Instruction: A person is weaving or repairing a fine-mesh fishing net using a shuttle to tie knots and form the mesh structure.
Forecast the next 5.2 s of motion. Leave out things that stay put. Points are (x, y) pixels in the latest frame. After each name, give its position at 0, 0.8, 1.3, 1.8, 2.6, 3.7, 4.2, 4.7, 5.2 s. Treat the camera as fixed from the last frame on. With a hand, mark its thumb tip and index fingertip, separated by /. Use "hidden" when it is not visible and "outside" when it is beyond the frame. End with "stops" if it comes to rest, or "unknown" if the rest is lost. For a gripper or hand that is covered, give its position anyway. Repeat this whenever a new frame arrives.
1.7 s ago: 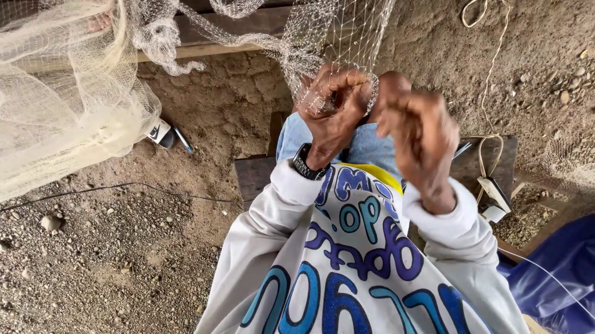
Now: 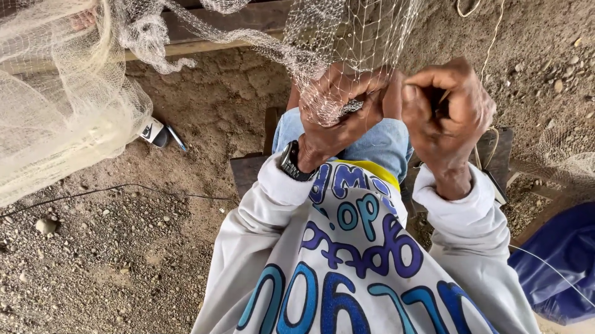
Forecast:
white fine-mesh fishing net: (339, 54) (349, 58) (341, 51) (326, 45) (317, 43) (325, 47) (327, 48) (333, 45) (328, 40)
wooden netting shuttle: (442, 97) (436, 107) (456, 96) (423, 72) (386, 56) (431, 39) (432, 109) hidden hidden
left hand: (319, 78)/(367, 97) (379, 111)/(394, 88) (324, 160)/(334, 74) (365, 88)/(356, 83) (351, 89)/(347, 79) (322, 83)/(333, 91) (325, 88)/(331, 82) (300, 79)/(358, 71) (356, 62)/(355, 53)
right hand: (416, 79)/(418, 84) (419, 81)/(421, 87) (429, 81)/(432, 89) (425, 69)/(412, 56) (382, 71)/(382, 53) (402, 63)/(390, 78) (470, 161)/(498, 162) (410, 201)/(397, 202) (444, 200)/(429, 183)

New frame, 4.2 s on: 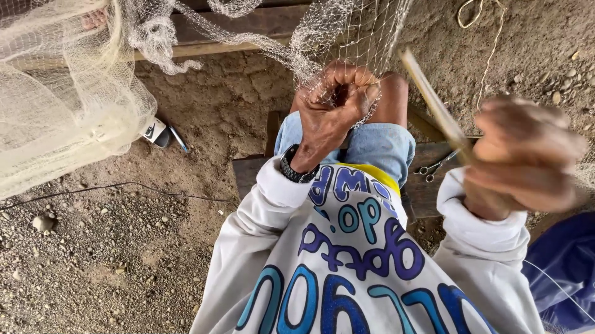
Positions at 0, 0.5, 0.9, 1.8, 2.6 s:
white fine-mesh fishing net: (337, 48) (342, 48) (337, 42) (349, 35) (361, 29)
wooden netting shuttle: (441, 109) hidden hidden (415, 91) (416, 81)
left hand: (334, 88)/(340, 82) (308, 80)/(365, 73) (364, 64)/(364, 55) (378, 72)/(373, 64) (377, 60)/(375, 67)
right hand: (477, 161)/(505, 162) (415, 202)/(402, 202) (450, 200)/(435, 184) (393, 82)/(388, 71) (391, 72)/(393, 72)

